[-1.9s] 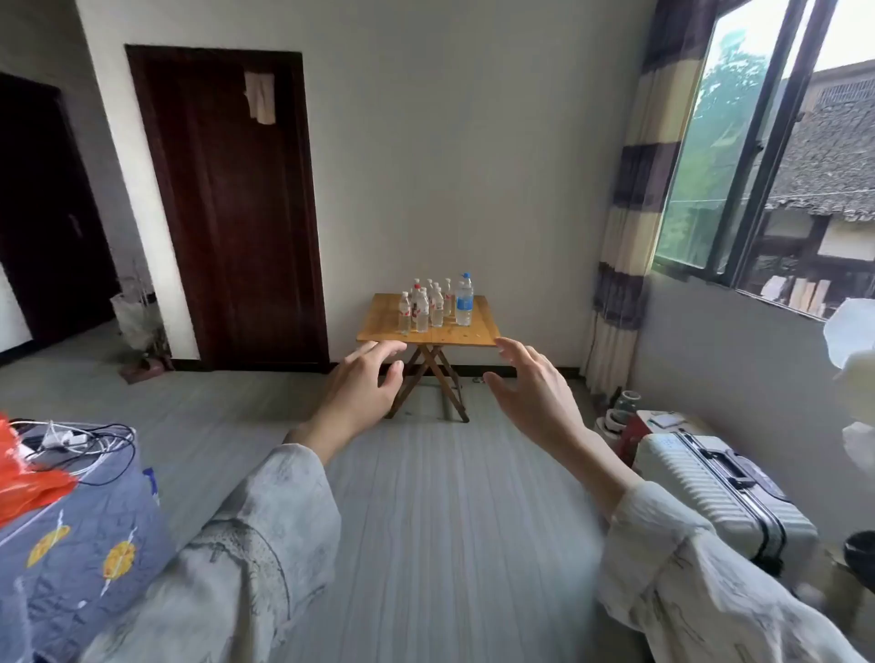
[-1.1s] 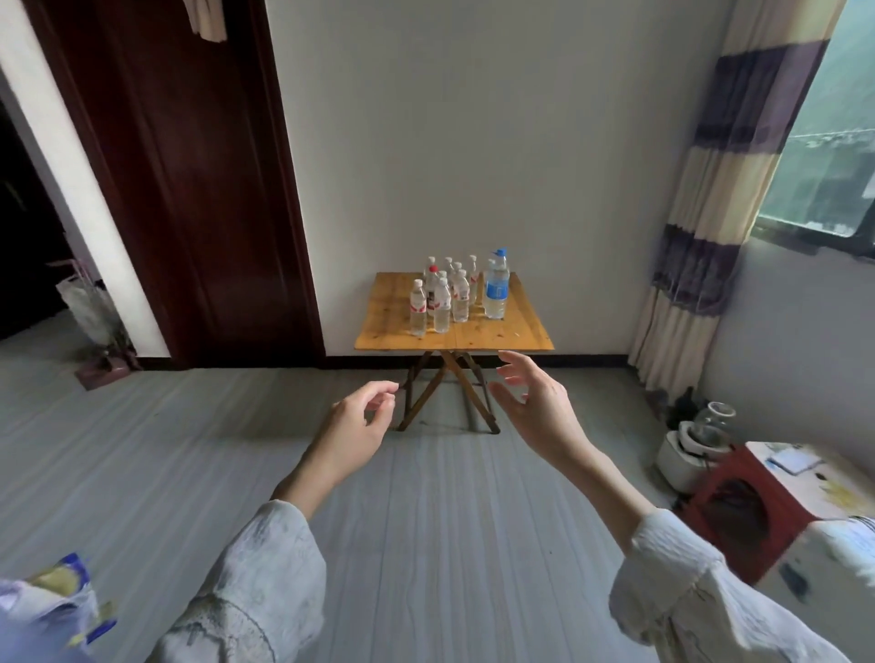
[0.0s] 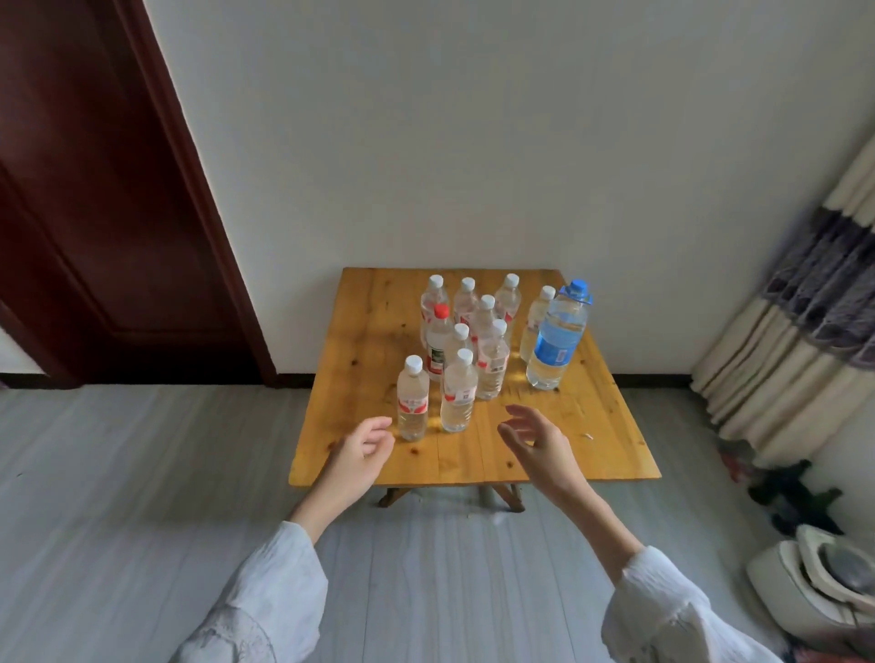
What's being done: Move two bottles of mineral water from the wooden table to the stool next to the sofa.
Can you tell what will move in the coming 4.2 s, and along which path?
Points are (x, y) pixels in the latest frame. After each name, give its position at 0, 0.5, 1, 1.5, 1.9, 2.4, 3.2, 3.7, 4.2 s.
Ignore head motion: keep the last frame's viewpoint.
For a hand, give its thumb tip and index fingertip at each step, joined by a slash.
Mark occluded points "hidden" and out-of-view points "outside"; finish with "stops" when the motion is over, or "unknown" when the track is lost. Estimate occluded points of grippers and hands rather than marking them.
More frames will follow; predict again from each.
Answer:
white-capped water bottle with red label: (413, 401) (413, 401) (431, 387) (439, 434) (586, 584) hidden hidden hidden hidden
white-capped water bottle with red label: (458, 394) (458, 394) (459, 387) (495, 432) outside hidden hidden hidden hidden
left hand: (393, 433)/(393, 417) (419, 378)/(403, 367) (437, 361)/(435, 353) (462, 378)/(467, 384) (669, 546)/(677, 563) unknown
right hand: (497, 424)/(505, 405) (464, 367)/(475, 350) (455, 363)/(462, 352) (514, 407)/(522, 409) outside unknown

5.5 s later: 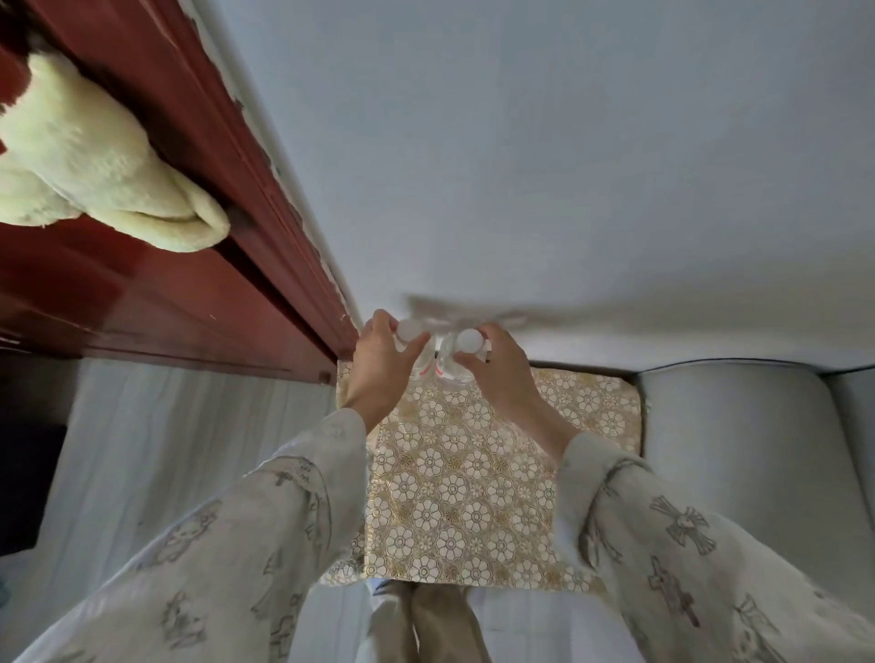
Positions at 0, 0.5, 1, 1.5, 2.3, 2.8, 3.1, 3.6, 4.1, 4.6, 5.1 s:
left hand: (426, 332)/(400, 331) (419, 319)/(396, 318) (220, 637)/(244, 624) unknown
right hand: (452, 353)/(466, 332) (448, 358)/(473, 324) (356, 576)/(363, 569) unknown

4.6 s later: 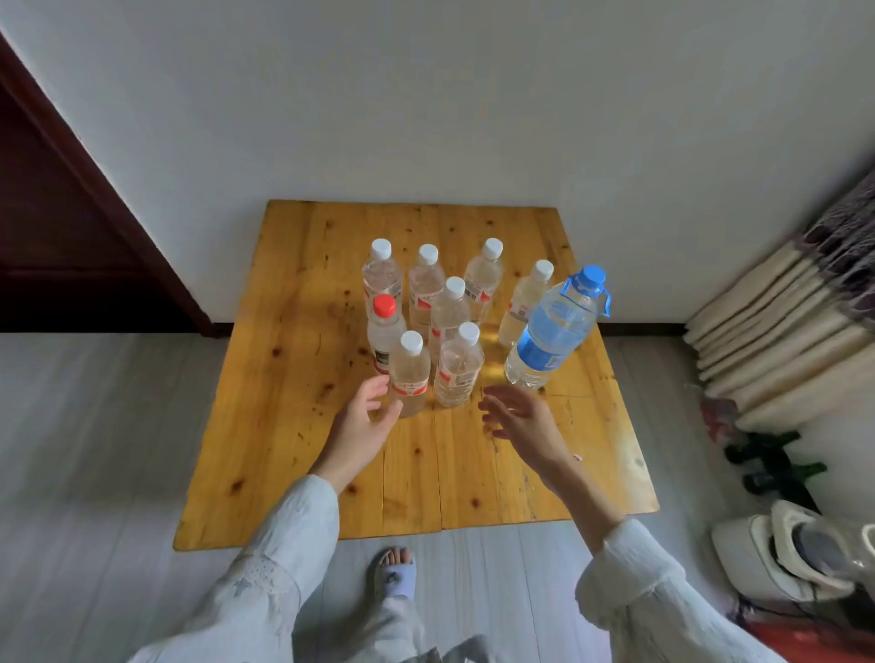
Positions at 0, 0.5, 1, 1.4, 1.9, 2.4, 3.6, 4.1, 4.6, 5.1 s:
white-capped water bottle with red label: (409, 375) (413, 373) (414, 386) (516, 454) outside hidden hidden hidden hidden hidden
white-capped water bottle with red label: (458, 366) (457, 364) (472, 375) (592, 483) outside hidden hidden hidden hidden hidden
left hand: (400, 398)/(391, 372) (425, 356)/(415, 338) (422, 346)/(415, 336) (562, 416)/(546, 405) outside unknown
right hand: (486, 397)/(481, 391) (454, 341)/(470, 326) (484, 355)/(494, 343) (622, 469)/(634, 460) outside unknown

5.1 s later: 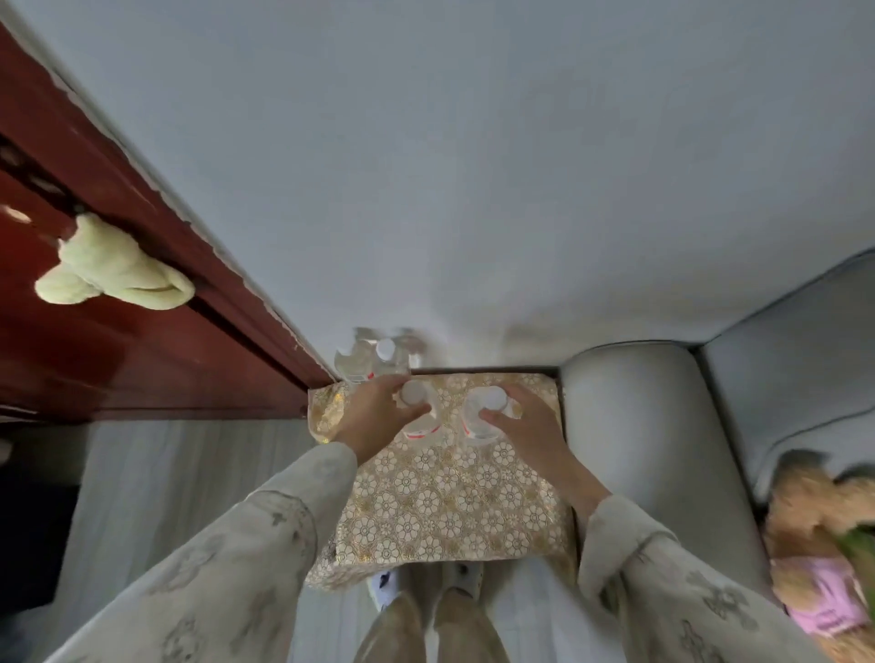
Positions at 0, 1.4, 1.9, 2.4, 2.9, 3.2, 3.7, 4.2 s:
white-capped water bottle with red label: (418, 413) (429, 358) stops
white-capped water bottle with red label: (483, 416) (464, 356) stops
left hand: (430, 407)/(417, 382) (418, 425)/(415, 416) outside unknown
right hand: (477, 412)/(484, 386) (458, 407)/(462, 395) outside unknown

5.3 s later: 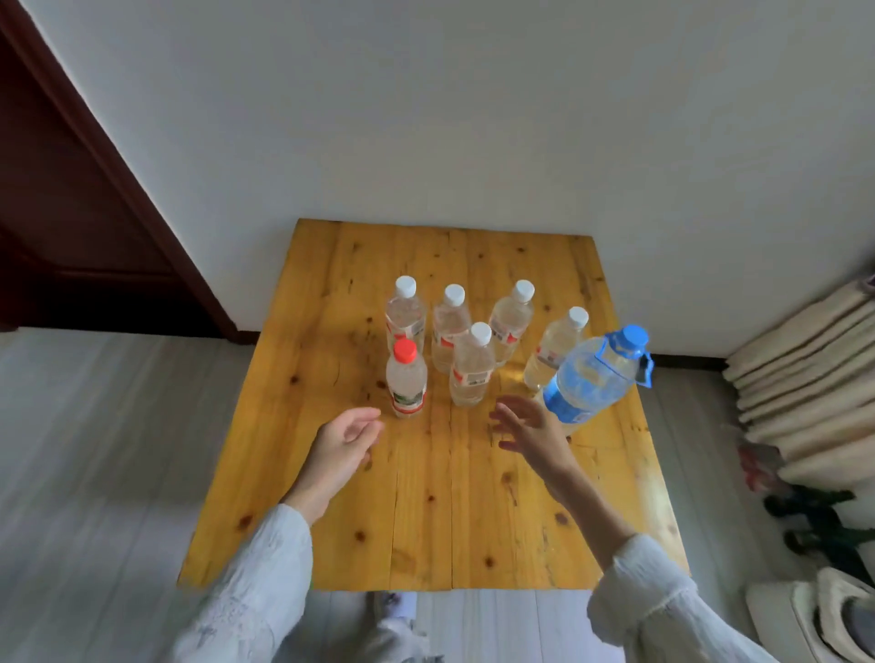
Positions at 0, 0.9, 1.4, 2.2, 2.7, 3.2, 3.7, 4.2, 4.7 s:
red-capped water bottle: (406, 379) (405, 384) (482, 493) hidden hidden hidden hidden hidden hidden
white-capped water bottle with red label: (472, 366) (468, 371) (552, 538) hidden hidden hidden hidden hidden hidden
left hand: (376, 420)/(384, 409) (421, 380)/(410, 359) (511, 449)/(511, 437) unknown
right hand: (497, 405)/(492, 401) (461, 366)/(474, 343) (584, 509)/(599, 499) unknown

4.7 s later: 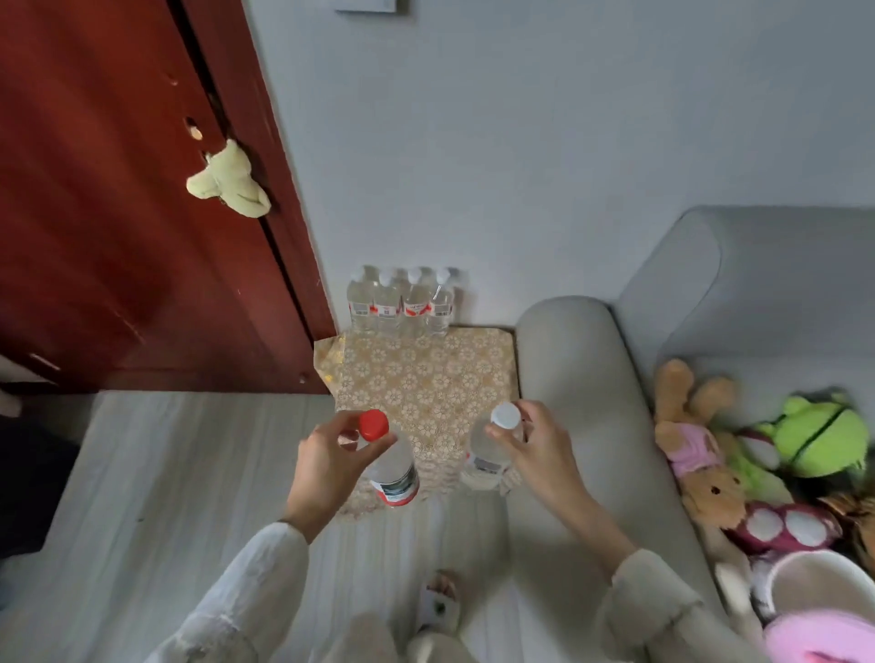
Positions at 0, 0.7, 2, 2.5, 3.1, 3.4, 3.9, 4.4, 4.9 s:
red-capped water bottle: (388, 462) (462, 275) (484, 249) (459, 283) hidden hidden hidden hidden hidden
white-capped water bottle with red label: (491, 448) (503, 286) (501, 260) (484, 277) hidden hidden hidden hidden hidden
left hand: (393, 437)/(377, 420) (462, 311)/(449, 301) (472, 291)/(461, 282) (361, 427)/(363, 427) outside unknown
right hand: (485, 427)/(501, 409) (499, 300)/(509, 294) (493, 289)/(497, 279) (397, 372)/(393, 382) outside unknown

